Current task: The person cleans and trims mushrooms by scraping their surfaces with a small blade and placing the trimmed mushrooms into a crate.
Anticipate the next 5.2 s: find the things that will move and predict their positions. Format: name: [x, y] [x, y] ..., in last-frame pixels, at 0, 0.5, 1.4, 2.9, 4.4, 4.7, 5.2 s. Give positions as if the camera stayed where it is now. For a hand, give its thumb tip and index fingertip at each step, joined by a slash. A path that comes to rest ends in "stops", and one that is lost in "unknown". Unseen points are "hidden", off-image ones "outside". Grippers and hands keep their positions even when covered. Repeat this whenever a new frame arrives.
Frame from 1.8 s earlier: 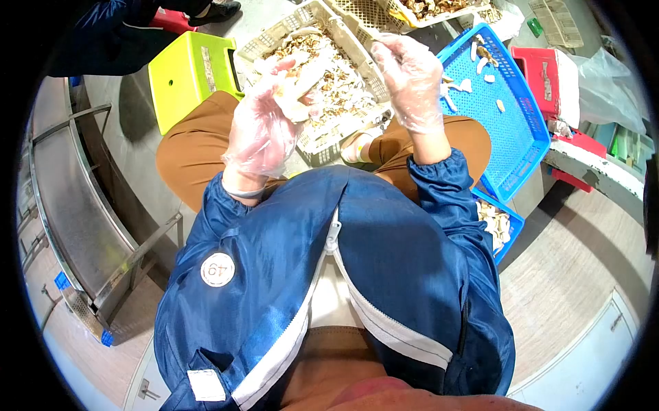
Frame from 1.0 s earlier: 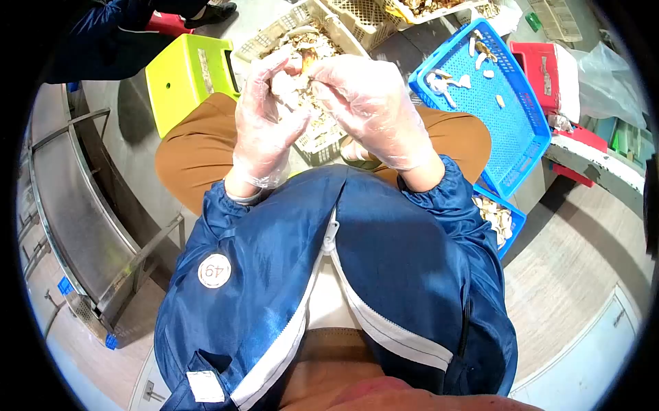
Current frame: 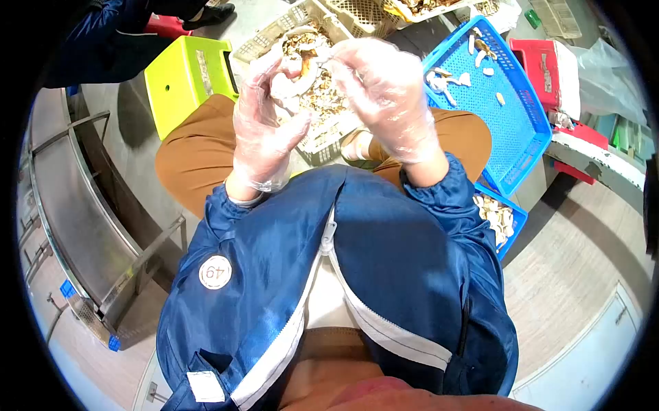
small metal blade: [327, 60] [306, 89] [320, 77] [319, 102] [318, 93] [316, 82] [316, 81]
left hand: [313, 116]/[280, 56] [309, 121]/[268, 58] [310, 114]/[296, 58] [289, 111]/[295, 61] [312, 115]/[301, 60] [316, 112]/[308, 64] [316, 111]/[304, 66]
right hand: [334, 68]/[338, 61] [323, 98]/[322, 91] [332, 85]/[332, 77] [335, 111]/[333, 99] [335, 102]/[335, 89] [333, 93]/[334, 80] [332, 92]/[334, 80]

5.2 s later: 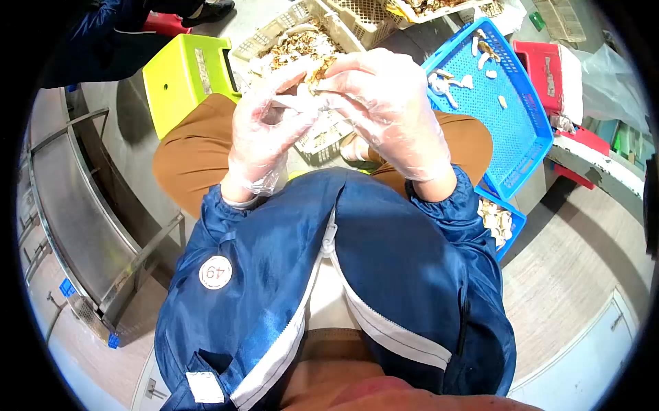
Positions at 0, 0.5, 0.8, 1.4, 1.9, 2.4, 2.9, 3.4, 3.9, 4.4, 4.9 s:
curved mushroom piece: [307, 87] [297, 84] [298, 83] [297, 89] [288, 82] [289, 86] [293, 86] [273, 73] [458, 85] hidden hidden
small metal blade: [314, 90] [379, 55] [326, 87] [310, 92] [382, 41] [294, 88] [320, 59] hidden hidden hidden hidden
left hand: [314, 120]/[303, 72] [304, 107]/[288, 66] [304, 111]/[281, 57] [311, 116]/[303, 65] [297, 106]/[281, 59] [296, 109]/[288, 61] [297, 108]/[291, 64] [279, 83]/[265, 47] [455, 94]/[455, 76] outside outside
right hand: [331, 101]/[333, 90] [381, 66]/[386, 57] [341, 93]/[344, 86] [325, 97]/[323, 87] [381, 53]/[382, 49] [306, 94]/[308, 86] [332, 60]/[336, 58] [345, 92]/[347, 91] [342, 149]/[345, 140] [348, 121]/[353, 120] [356, 114]/[360, 114]

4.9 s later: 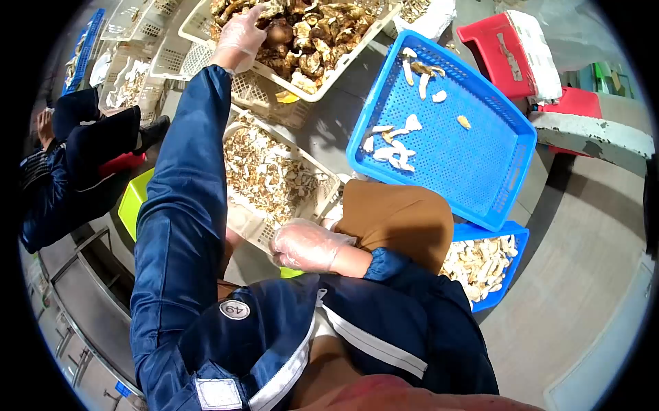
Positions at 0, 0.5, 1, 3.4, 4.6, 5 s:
small metal blade: hidden hidden hidden hidden [202, 369] [208, 350]
left hand: [254, 29]/[266, 2] [286, 37]/[286, 11] [238, 9]/[244, 9] unknown
right hand: [281, 257]/[286, 253] [279, 255]/[284, 249] [272, 250]/[275, 243] unknown

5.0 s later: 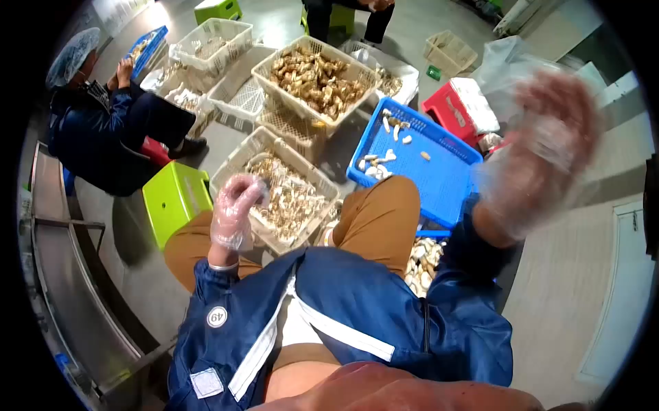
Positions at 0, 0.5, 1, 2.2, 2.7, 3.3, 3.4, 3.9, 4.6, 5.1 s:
small metal blade: [262, 187] [297, 143] [363, 105] [359, 108] [361, 108] [327, 120] [312, 131] [272, 163] [272, 170] [271, 174]
small brown-capped mushroom: hidden hidden hidden hidden hidden [305, 134] [297, 146] [268, 176] [268, 183] [263, 185]
left hand: [257, 187]/[257, 187] [295, 148]/[296, 147] [313, 102]/[309, 102] [301, 86]/[301, 83] [328, 118]/[325, 117] [302, 133]/[302, 130] [292, 144]/[292, 141] [265, 173]/[262, 169] [262, 179]/[263, 175] [257, 178]/[262, 171]
right hand: [521, 119]/[537, 99] [306, 139]/[301, 144] [367, 104]/[365, 108] [362, 108]/[360, 113] [364, 108]/[363, 113] [333, 123]/[331, 125] [319, 134]/[318, 134] [277, 166]/[278, 167] stops

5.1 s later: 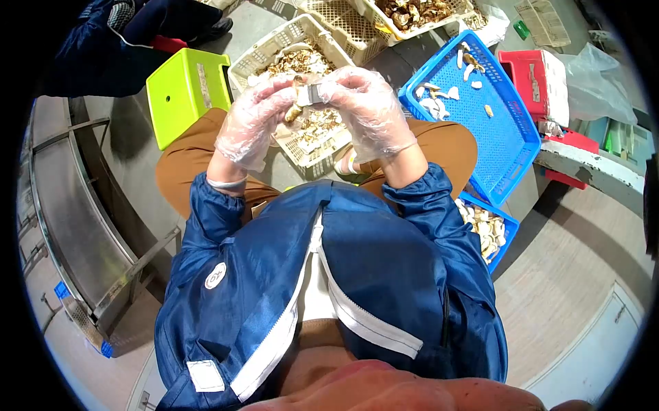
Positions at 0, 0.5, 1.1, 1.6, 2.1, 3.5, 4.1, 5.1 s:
small metal blade: [310, 95] [318, 89] [307, 86] [309, 87] [332, 71] [320, 77] [320, 81] [312, 87]
small brown-capped mushroom: [295, 103] [300, 97] [298, 86] [299, 91] [298, 87] [291, 87] [283, 81] [296, 83]
left hand: [287, 94]/[297, 81] [298, 98]/[309, 78] [306, 102]/[295, 76] [306, 98]/[298, 79] [297, 92]/[304, 70] [281, 85]/[289, 65] [279, 82]/[279, 58] [303, 100]/[297, 55]
right hand: [326, 88]/[319, 88] [331, 85]/[328, 87] [319, 92]/[320, 88] [319, 91]/[318, 84] [339, 78]/[343, 75] [329, 87]/[337, 84] [327, 89]/[335, 84] [324, 89]/[324, 89]

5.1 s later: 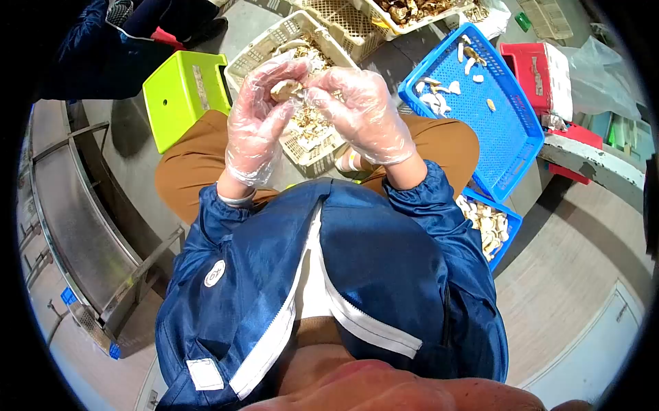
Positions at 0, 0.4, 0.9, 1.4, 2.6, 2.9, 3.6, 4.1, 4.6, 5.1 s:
small metal blade: [303, 94] [302, 96] [311, 89] [313, 92] [307, 97] [334, 67] [311, 101] [304, 92] [312, 94] [340, 73]
left hand: [294, 106]/[286, 61] [292, 106]/[286, 56] [296, 103]/[288, 59] [280, 95]/[289, 79] [294, 100]/[302, 67] [287, 96]/[297, 68] [298, 98]/[301, 68] [273, 81]/[287, 69] [280, 88]/[287, 65] [274, 86]/[288, 60]
right hand: [316, 95]/[315, 94] [313, 97]/[313, 96] [318, 92]/[319, 92] [328, 84]/[323, 87] [320, 100]/[314, 91] [338, 76]/[337, 71] [325, 89]/[324, 85] [316, 104]/[318, 96] [322, 102]/[321, 93] [348, 81]/[352, 79]

